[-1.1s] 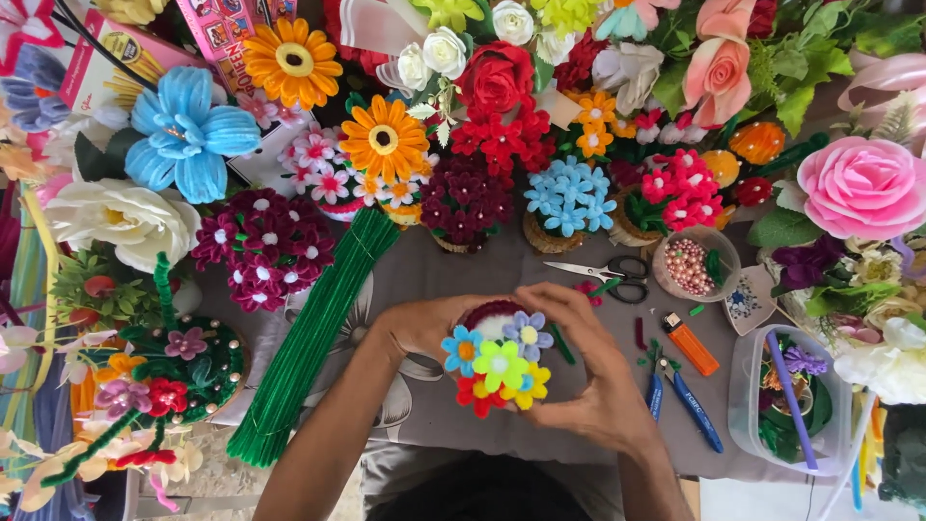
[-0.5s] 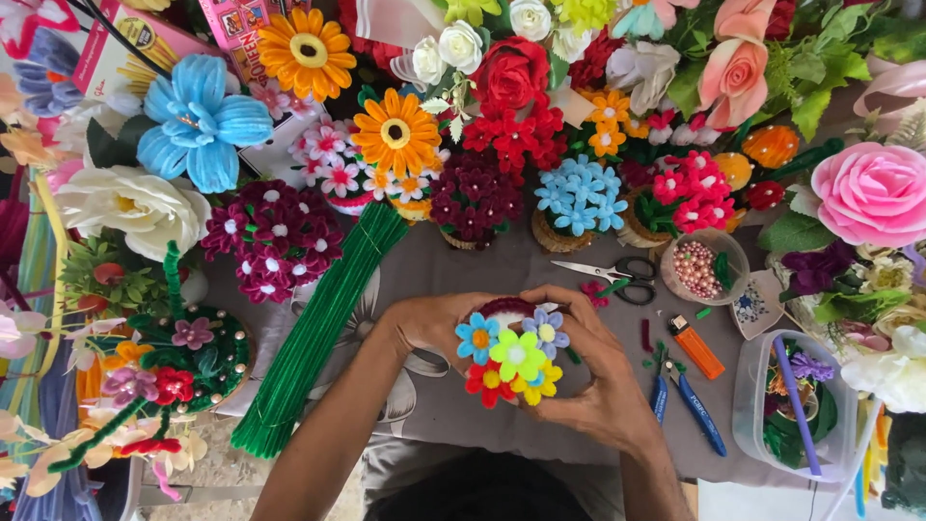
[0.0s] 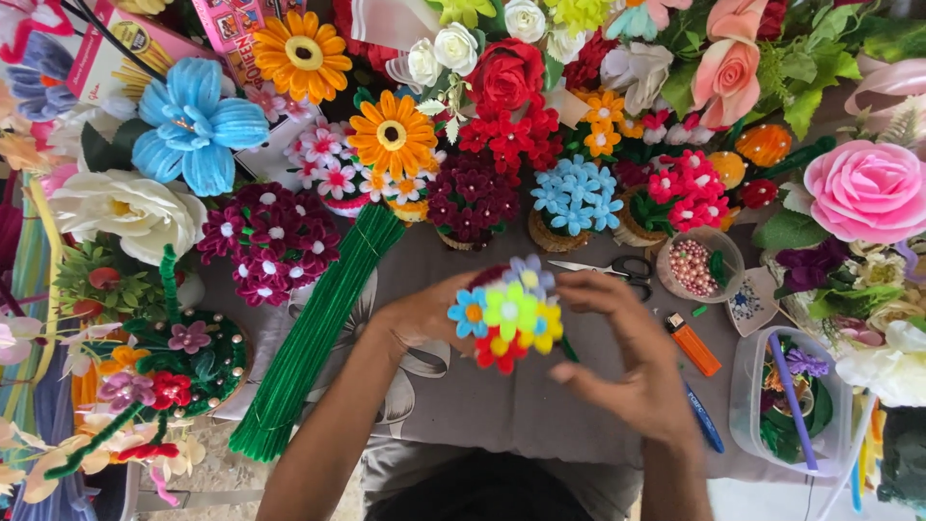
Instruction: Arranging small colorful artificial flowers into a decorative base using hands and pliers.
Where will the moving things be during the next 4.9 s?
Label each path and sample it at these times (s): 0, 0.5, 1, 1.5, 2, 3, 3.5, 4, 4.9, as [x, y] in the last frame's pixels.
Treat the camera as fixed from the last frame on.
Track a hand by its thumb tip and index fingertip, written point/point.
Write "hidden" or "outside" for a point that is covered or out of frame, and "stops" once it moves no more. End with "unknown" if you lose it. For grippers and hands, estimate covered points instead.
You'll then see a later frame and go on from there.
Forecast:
small maroon pot of colorful flowers: [502, 304] [521, 289] [532, 275] [513, 262] [511, 264] [516, 264] [512, 263] [522, 269] [519, 264]
white flower with pink center and green stem: [569, 352] [578, 345] [585, 341] [650, 337] [589, 331] [545, 291] [555, 323] [535, 341] [558, 300]
left hand: [479, 354]/[527, 281] [473, 288]/[520, 262] [495, 303]/[503, 247] [517, 317]/[514, 241] [524, 323]/[519, 245] [534, 316]/[509, 242] stops
right hand: [554, 368]/[561, 298] [567, 353]/[575, 354] [578, 361]/[584, 373] [586, 342]/[591, 335] [538, 323]/[553, 314] [525, 288]/[529, 293] [514, 306]/[520, 304] [508, 348]/[518, 338] [528, 294]/[537, 300]

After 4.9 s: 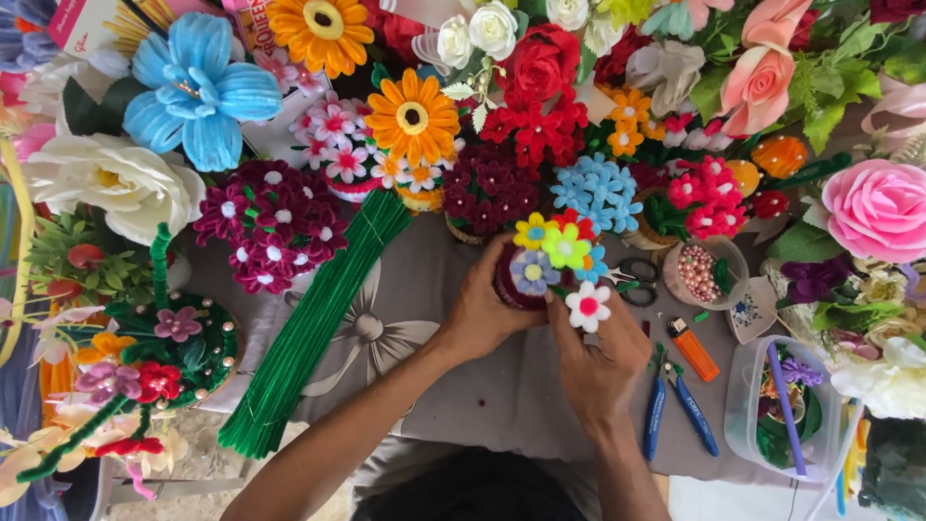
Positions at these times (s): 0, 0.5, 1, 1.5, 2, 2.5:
white flower with pink center and green stem: [584, 305] [576, 299] [569, 291] stops

